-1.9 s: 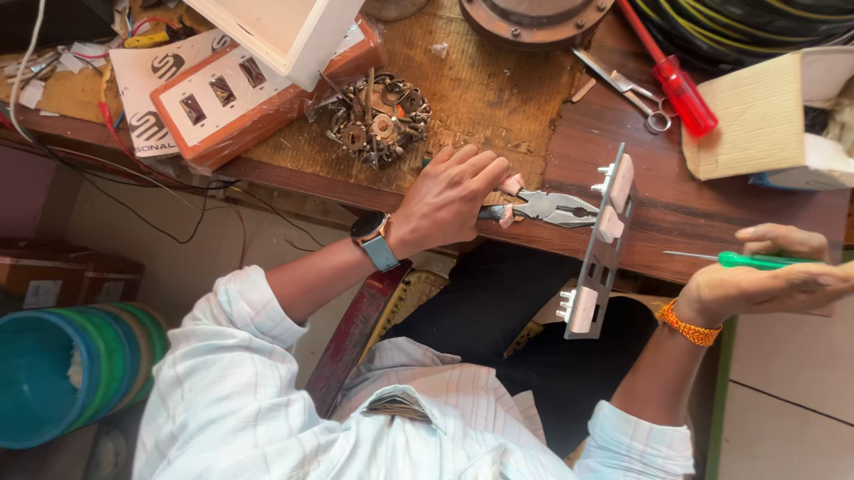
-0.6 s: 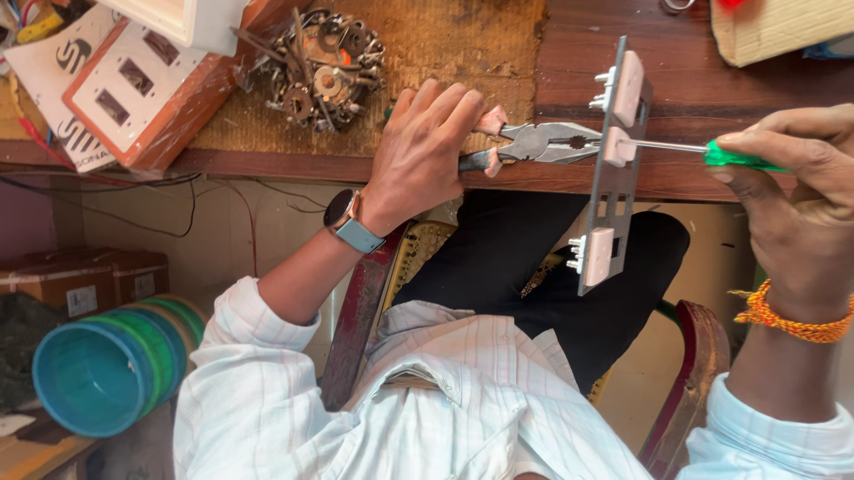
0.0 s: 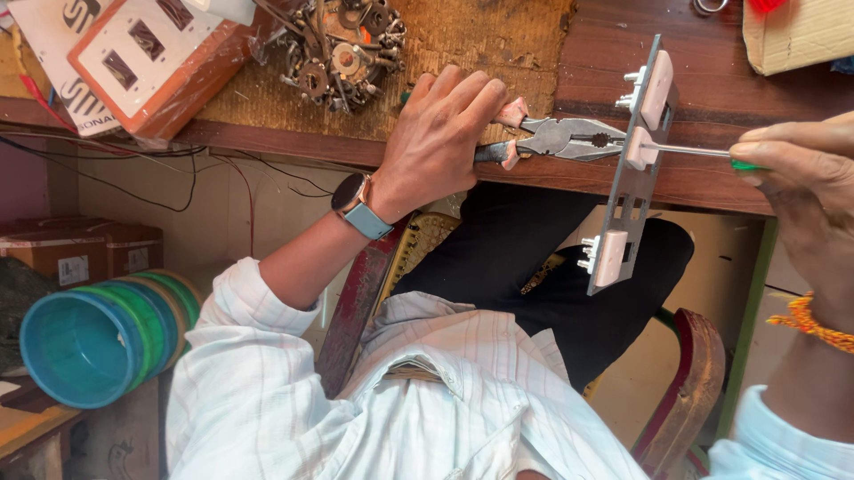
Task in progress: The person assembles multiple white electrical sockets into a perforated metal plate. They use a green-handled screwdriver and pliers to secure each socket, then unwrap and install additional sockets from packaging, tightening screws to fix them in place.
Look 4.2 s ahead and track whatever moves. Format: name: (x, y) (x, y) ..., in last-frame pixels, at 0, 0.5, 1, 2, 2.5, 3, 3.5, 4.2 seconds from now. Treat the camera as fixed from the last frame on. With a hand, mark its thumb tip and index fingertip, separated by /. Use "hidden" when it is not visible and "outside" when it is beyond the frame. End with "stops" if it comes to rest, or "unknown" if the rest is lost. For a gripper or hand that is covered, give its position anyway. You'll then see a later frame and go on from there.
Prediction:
perforated metal switch plate: (631, 165) (635, 174) (628, 166) (633, 153) (609, 139) (602, 141) (612, 147) (607, 156)
pliers with pink handles: (536, 137) (521, 143) (522, 129) (529, 127) (529, 103) (523, 93) (530, 103) (512, 115)
green-handled screwdriver: (738, 157) (707, 151) (728, 129) (657, 159) (661, 132) (648, 139) (663, 142) (822, 128)
left hand: (465, 142)/(502, 100) (453, 147)/(480, 111) (454, 138)/(479, 97) (454, 150)/(487, 105) (476, 99)/(502, 9) (465, 84)/outside (466, 81)/(488, 30) (459, 93)/(472, 65)
right hand: (743, 165)/(743, 148) (753, 175)/(697, 148) (718, 154)/(736, 124) (595, 158)/(639, 106) (589, 161)/(642, 82) (574, 174)/(637, 80) (585, 168)/(649, 89) (853, 156)/(808, 124)

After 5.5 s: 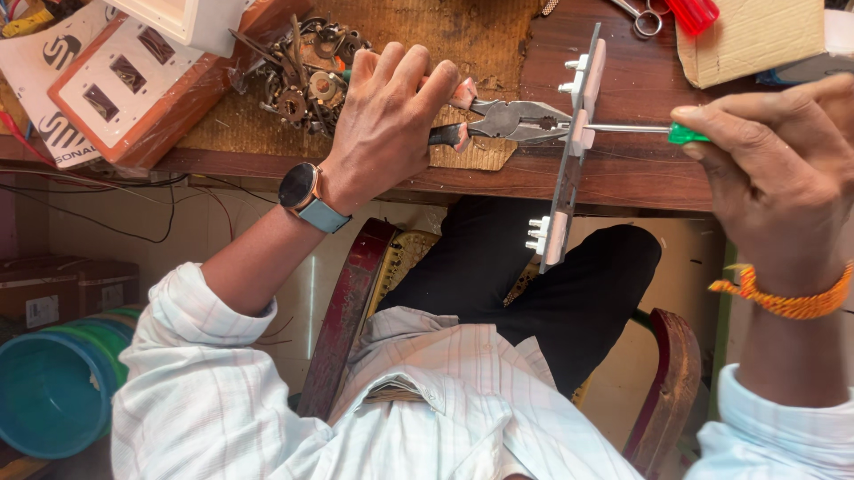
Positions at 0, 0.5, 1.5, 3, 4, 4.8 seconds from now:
perforated metal switch plate: (574, 147) (575, 137) (689, 97) (623, 112) (583, 123) (575, 129)
pliers with pink handles: (483, 119) (482, 112) (482, 45) (505, 134) (490, 146) (489, 148)
green-handled screwdriver: (678, 132) (676, 120) hidden hidden (700, 191) (650, 181)
left hand: (423, 113)/(450, 79) (425, 106)/(446, 78) (451, 103)/(441, 47) (455, 111)/(490, 51) (441, 152)/(463, 113) (446, 158)/(464, 113)
right hand: (680, 140)/(682, 112) (690, 123)/(692, 119) (759, 115)/(742, 61) (622, 106)/(579, 89) (685, 189)/(703, 175) (643, 181)/(660, 172)

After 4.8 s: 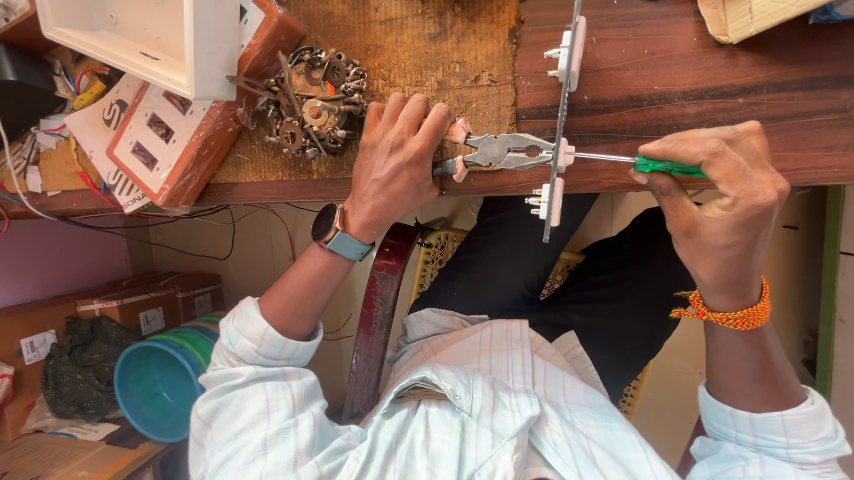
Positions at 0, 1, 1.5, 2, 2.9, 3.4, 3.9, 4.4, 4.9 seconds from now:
perforated metal switch plate: (563, 117) (566, 115) (565, 110) (568, 110) (566, 116) (566, 103) (512, 132) (524, 145) (532, 93)
pliers with pink handles: (476, 151) (484, 147) (483, 146) (485, 145) (487, 145) (490, 134) (476, 133) (468, 94) (431, 97)
green-handled screwdriver: (643, 163) (640, 161) (658, 133) (654, 136) (597, 147) (614, 136) (552, 190) (581, 171) (662, 84)
left hand: (438, 166)/(443, 122) (429, 159)/(442, 117) (429, 157)/(444, 120) (428, 154)/(447, 119) (425, 157)/(445, 123) (425, 155)/(447, 118) (426, 142)/(443, 107) (436, 119)/(443, 53) (454, 225)/(449, 216)
right hand: (637, 163)/(650, 153) (628, 183)/(622, 147) (636, 139)/(620, 127) (644, 144)/(618, 137) (611, 143)/(611, 138) (621, 148)/(629, 128) (518, 218)/(539, 102) (533, 166)/(557, 125) (621, 40)/(610, 39)

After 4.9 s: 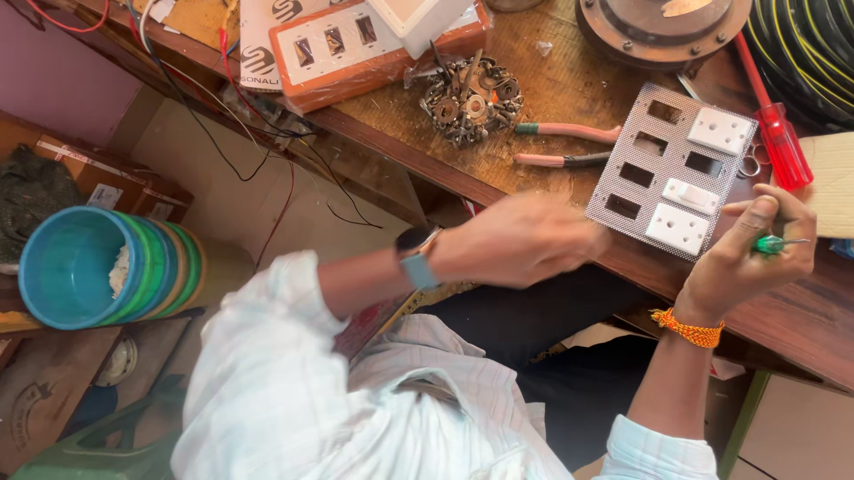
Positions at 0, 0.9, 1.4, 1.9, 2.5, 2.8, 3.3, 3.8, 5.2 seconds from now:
green-handled screwdriver: (773, 244) (776, 258) hidden hidden (753, 254) (745, 251) (750, 245) (756, 249) (687, 292)
left hand: (571, 254)/(576, 245) (477, 214)/(490, 188) (500, 251)/(524, 235) (510, 226)/(521, 205) (536, 249)/(535, 222) (552, 249)/(578, 247) (568, 282)/(571, 259) (568, 236)/(567, 209) (621, 253)/(648, 183)
right hand: (763, 199)/(749, 195) (775, 202)/(762, 202) (716, 234)/(700, 239) (731, 237)/(706, 248) (742, 233)/(730, 238) (736, 233)/(731, 237) (741, 223)/(725, 233) (747, 204)/(729, 207) (658, 271)/(678, 238)

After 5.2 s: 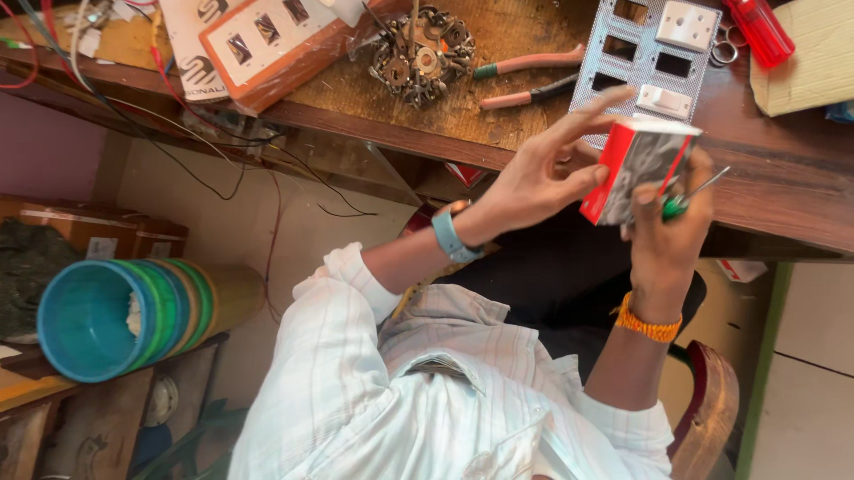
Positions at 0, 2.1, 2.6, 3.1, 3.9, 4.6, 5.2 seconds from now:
perforated metal switch plate: (647, 60) (647, 60) (647, 60) (647, 60) (684, 53) (722, 61) (722, 61)
green-handled screwdriver: (681, 203) hidden hidden hidden (793, 89) (697, 161) (677, 153)
small white wrapped switch: hidden outside outside outside outside (604, 152) (581, 105)
left hand: (607, 180)/(618, 102) (505, 111)/(504, 91) (489, 113)/(493, 102) (480, 40)/(483, 32) outside (580, 155)/(644, 120) (555, 119)/(600, 113)

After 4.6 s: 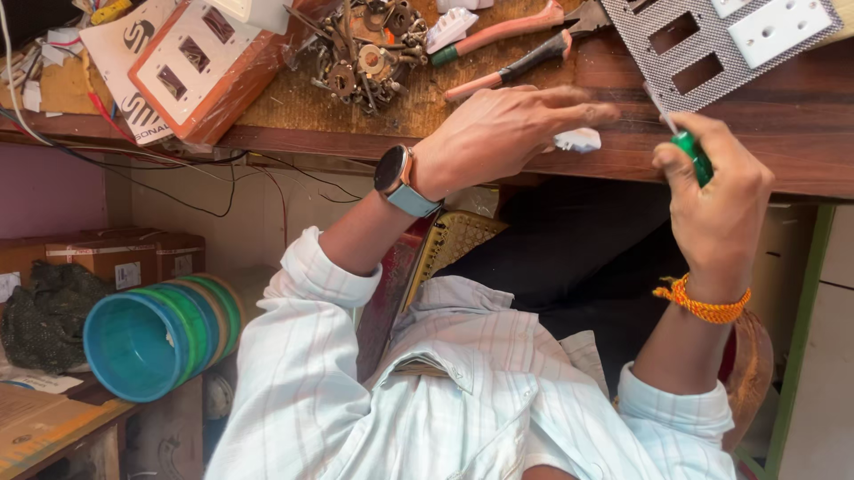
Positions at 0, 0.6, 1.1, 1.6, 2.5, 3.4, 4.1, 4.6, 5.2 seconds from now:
green-handled screwdriver: (682, 141) (656, 136) (618, 129) (578, 120) (575, 129) (571, 93) (555, 113) (633, 37) (692, 142)
small white wrapped switch: (576, 139) (544, 88) (531, 114) (529, 112) (536, 131) (535, 97) (538, 103) (520, 88) (562, 80)
left hand: (553, 142)/(617, 97) (519, 106)/(566, 95) (543, 143)/(555, 81) (528, 147)/(520, 49) (532, 150)/(552, 106) (534, 111)/(545, 72) (534, 111)/(537, 76) (527, 97)/(540, 67) (566, 68)/(576, 57)
right hand: (659, 139)/(673, 115) (631, 132)/(635, 122) (595, 129)/(606, 106) (573, 131)/(572, 107) (592, 132)/(580, 122) (615, 104)/(586, 89) (582, 120)/(551, 122) (655, 50)/(637, 42) (586, 103)/(601, 78)

